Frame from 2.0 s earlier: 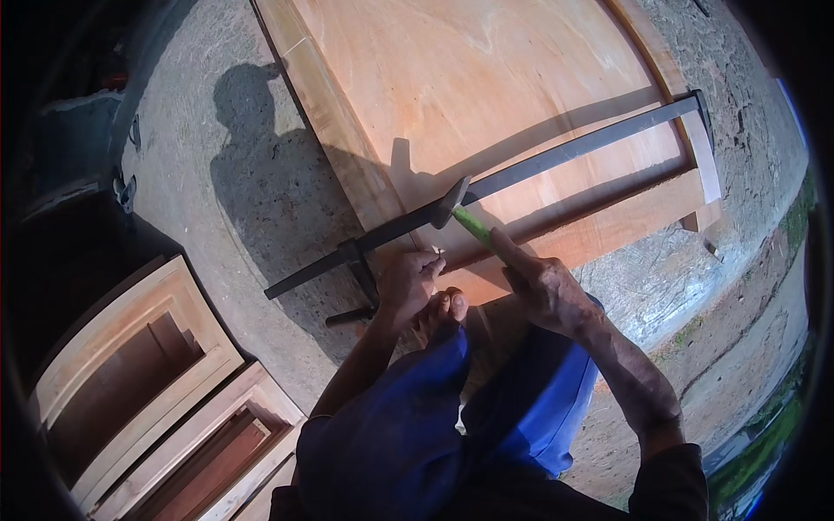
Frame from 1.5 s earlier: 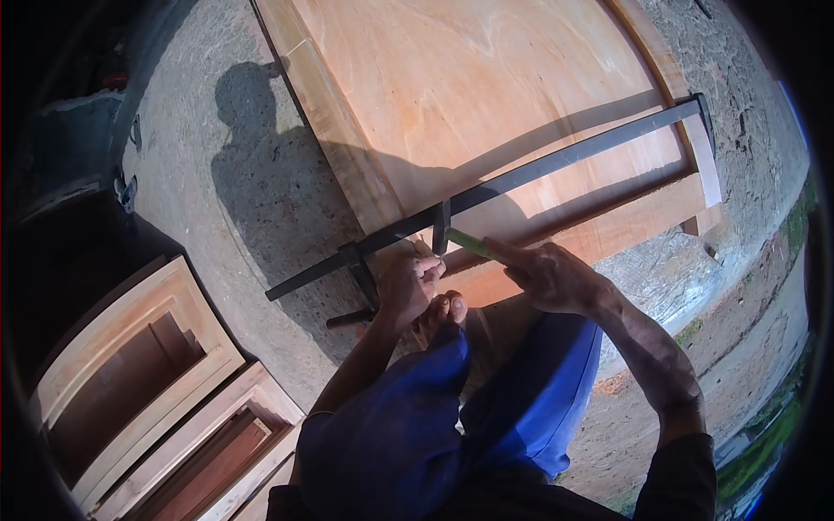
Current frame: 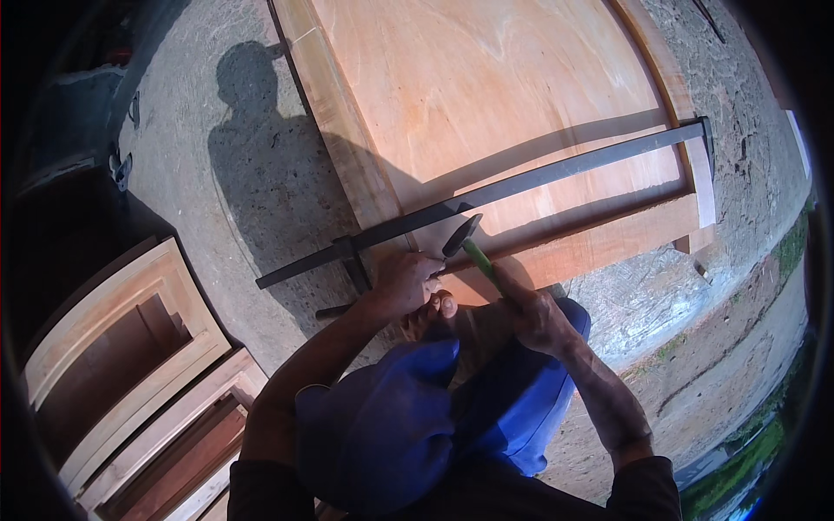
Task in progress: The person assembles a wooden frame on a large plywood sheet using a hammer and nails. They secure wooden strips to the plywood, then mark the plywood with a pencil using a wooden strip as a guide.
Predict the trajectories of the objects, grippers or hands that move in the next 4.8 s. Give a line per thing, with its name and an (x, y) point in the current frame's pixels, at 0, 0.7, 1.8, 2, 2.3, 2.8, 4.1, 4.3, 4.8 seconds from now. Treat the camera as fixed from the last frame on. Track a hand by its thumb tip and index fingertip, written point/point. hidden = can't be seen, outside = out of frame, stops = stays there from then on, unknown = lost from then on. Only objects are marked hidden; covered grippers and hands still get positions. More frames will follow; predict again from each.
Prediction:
hammer with green handle: (480, 259) (481, 257) (632, 196) (484, 258) (473, 274) (659, 207) (579, 209) (456, 277) (616, 225)
left hand: (436, 282)/(439, 270) (433, 281)/(438, 268) (411, 178)/(417, 165) (414, 173)/(421, 160) (418, 172)/(423, 160) (408, 179)/(414, 167) (412, 184)/(418, 171) (412, 175)/(417, 163) (412, 186)/(415, 173)
right hand: (509, 301)/(500, 262) (513, 303)/(507, 262) (558, 269)/(576, 221) (520, 292)/(527, 246) (505, 317)/(508, 268) (583, 276)/(613, 239) (529, 316)/(539, 266) (487, 331)/(493, 288) (540, 306)/(569, 259)

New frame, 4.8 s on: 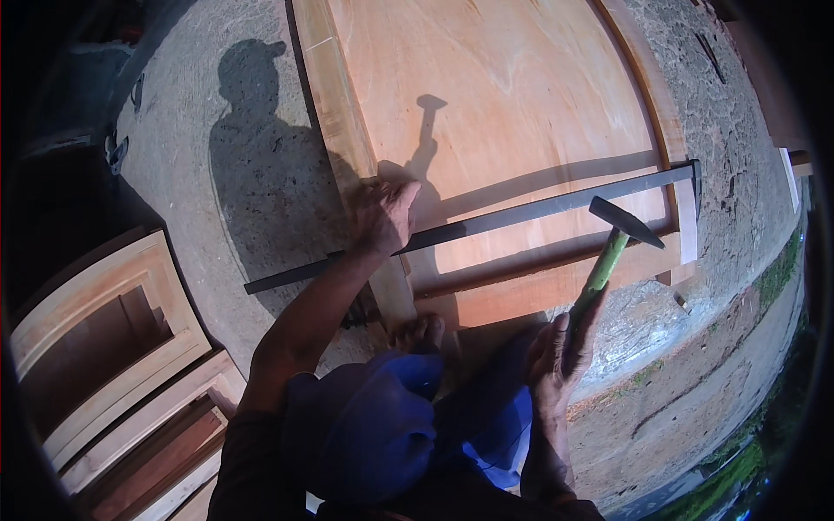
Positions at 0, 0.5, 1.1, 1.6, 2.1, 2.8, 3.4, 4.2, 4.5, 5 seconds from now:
hammer with green handle: (607, 260) (446, 302) (451, 299) (537, 255) (440, 304) (537, 250) (519, 311) (478, 363) (466, 357) (460, 351)
small metal nail: hidden hidden hidden hidden hidden (476, 336) (465, 346) (439, 292) (442, 293) (446, 295)
left hand: (413, 204)/(419, 192) (416, 195)/(423, 181) (416, 196)/(422, 186) (410, 199)/(418, 189) (419, 196)/(423, 190) (482, 289)/(489, 308) (453, 356)/(447, 349) (440, 297)/(440, 289) (441, 298)/(443, 290) (444, 298)/(446, 292)
right hand: (530, 331)/(560, 289) (463, 355)/(472, 313) (454, 351)/(469, 309) (486, 336)/(519, 291) (451, 359)/(462, 315) (464, 334)/(467, 314) (470, 363)/(477, 356) (443, 401)/(486, 384) (435, 399)/(470, 380) (439, 394)/(471, 373)

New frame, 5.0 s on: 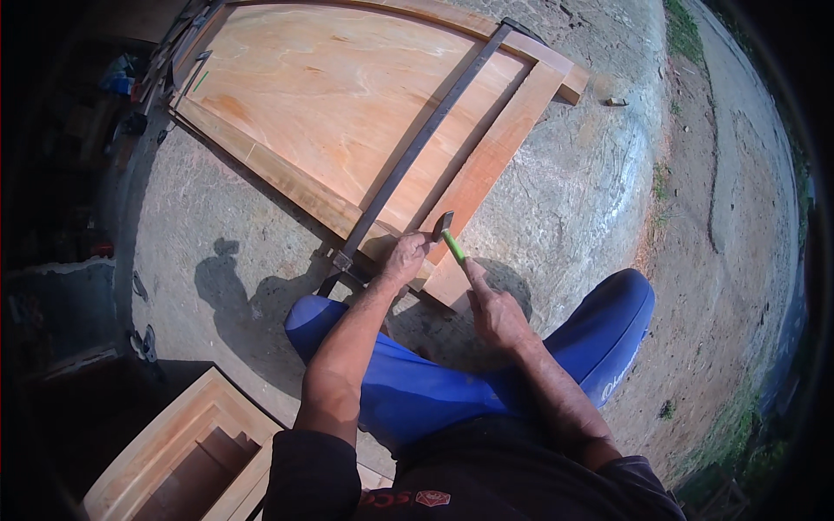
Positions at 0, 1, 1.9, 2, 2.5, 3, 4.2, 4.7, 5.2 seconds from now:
hammer with green handle: (453, 245) (452, 251) (467, 234) (502, 200) (466, 233) (499, 196) (467, 247) (467, 239) (557, 163)
left hand: (433, 243)/(434, 241) (431, 245)/(431, 241) (437, 243)/(430, 243) (434, 243)/(426, 243) (436, 241)/(430, 242) (433, 245)/(427, 245) (428, 206)/(415, 204) (425, 217)/(413, 219) (425, 219)/(414, 224)
right hand: (475, 296)/(478, 255) (473, 298)/(480, 256) (484, 277)/(487, 241) (499, 257)/(510, 224) (487, 261)/(493, 226) (503, 250)/(511, 216) (480, 293)/(486, 258) (489, 281)/(491, 246) (546, 220)/(562, 187)

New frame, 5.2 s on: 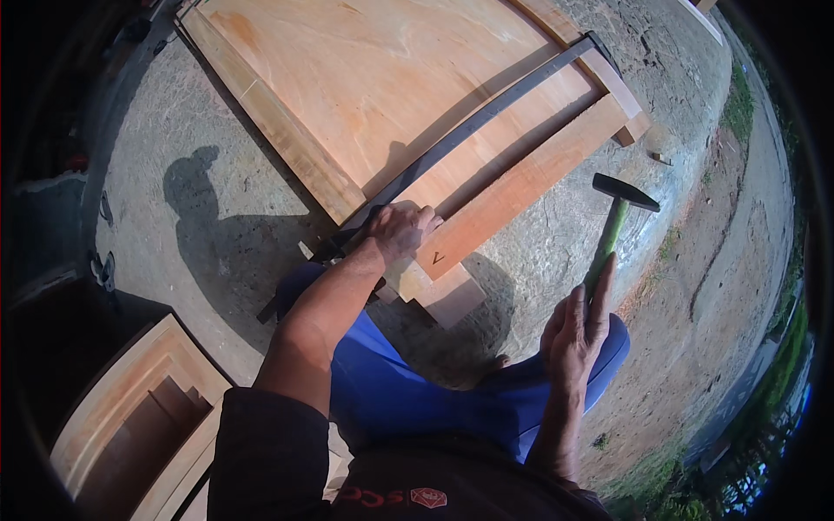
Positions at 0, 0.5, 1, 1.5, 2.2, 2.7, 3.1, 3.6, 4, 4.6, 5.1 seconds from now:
hammer with green handle: (610, 234) (482, 269) (566, 240) (509, 267) (457, 283) (603, 257) (552, 277) (505, 254) (489, 265) (454, 273) (474, 308)
right hand: (577, 290)/(602, 258) (515, 321)/(552, 291) (538, 312)/(566, 272) (524, 319)/(556, 291) (455, 341)/(472, 302) (520, 320)/(561, 288) (502, 328)/(548, 304) (502, 320)/(537, 280) (482, 332)/(496, 290) (489, 331)/(475, 295) (488, 342)/(475, 320)

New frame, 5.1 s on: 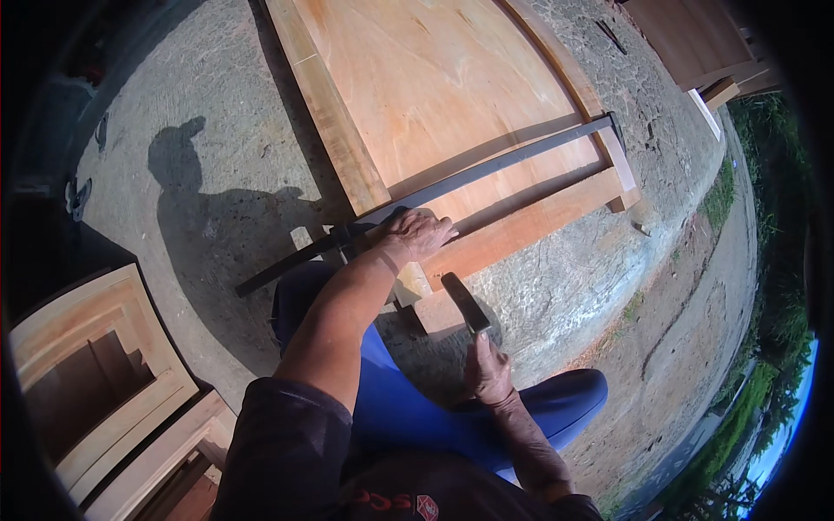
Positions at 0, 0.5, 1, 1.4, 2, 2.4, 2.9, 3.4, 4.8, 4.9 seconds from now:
hammer with green handle: (472, 320) (457, 294) (451, 272) (523, 274) (700, 395) (772, 278) (744, 184) (728, 88) (524, 69) (524, 67)
left hand: (454, 232)/(438, 228) (452, 234)/(437, 226) (391, 126)/(414, 153) (504, 232)/(519, 267) (671, 387)/(649, 414) (769, 326)/(765, 323) (736, 210)/(728, 219) (751, 280)/(737, 278) (591, 193)/(596, 199) (591, 193)/(595, 200)
right hand: (476, 357)/(476, 330) (472, 350)/(473, 311) (461, 322)/(462, 286) (499, 332)/(500, 330) (686, 464)/(649, 483) (779, 324)/(762, 354) (752, 206)/(743, 189) (745, 105)/(739, 104) (543, 72)/(537, 65) (544, 72)/(538, 64)

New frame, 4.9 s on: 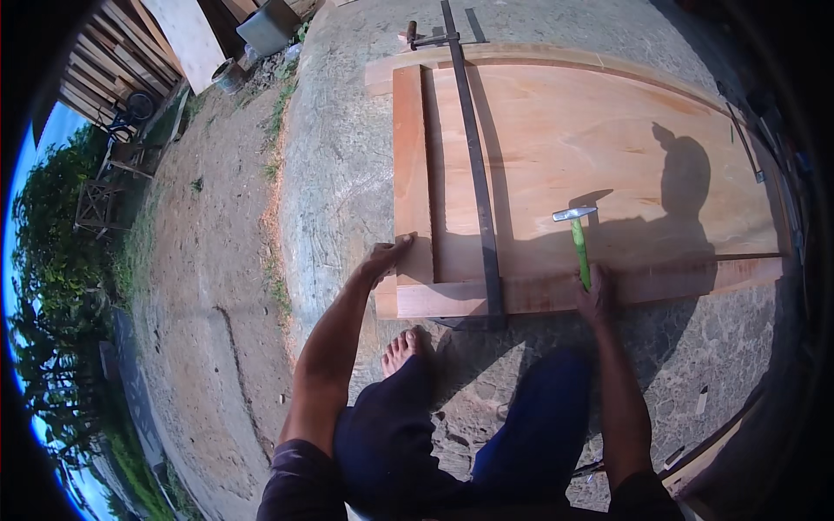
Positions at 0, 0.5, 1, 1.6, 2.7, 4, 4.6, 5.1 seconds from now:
hammer with green handle: (580, 245) (567, 241) (557, 245) (483, 267) (480, 260) (485, 242) (475, 230) (485, 220)
small metal nail: hidden (384, 258) (428, 276) stops
left hand: (405, 235)/(398, 261) (375, 248)/(379, 242) (431, 267)/(433, 272) (429, 273)/(428, 277) (432, 274)/(432, 277) (433, 274)/(423, 264) stops
right hand: (572, 276)/(583, 273) (565, 273)/(577, 269) (547, 287)/(552, 287) (494, 306)/(494, 285) (485, 306)/(491, 272) (497, 288)/(496, 263) (500, 265)/(495, 239) (494, 267)/(487, 243)

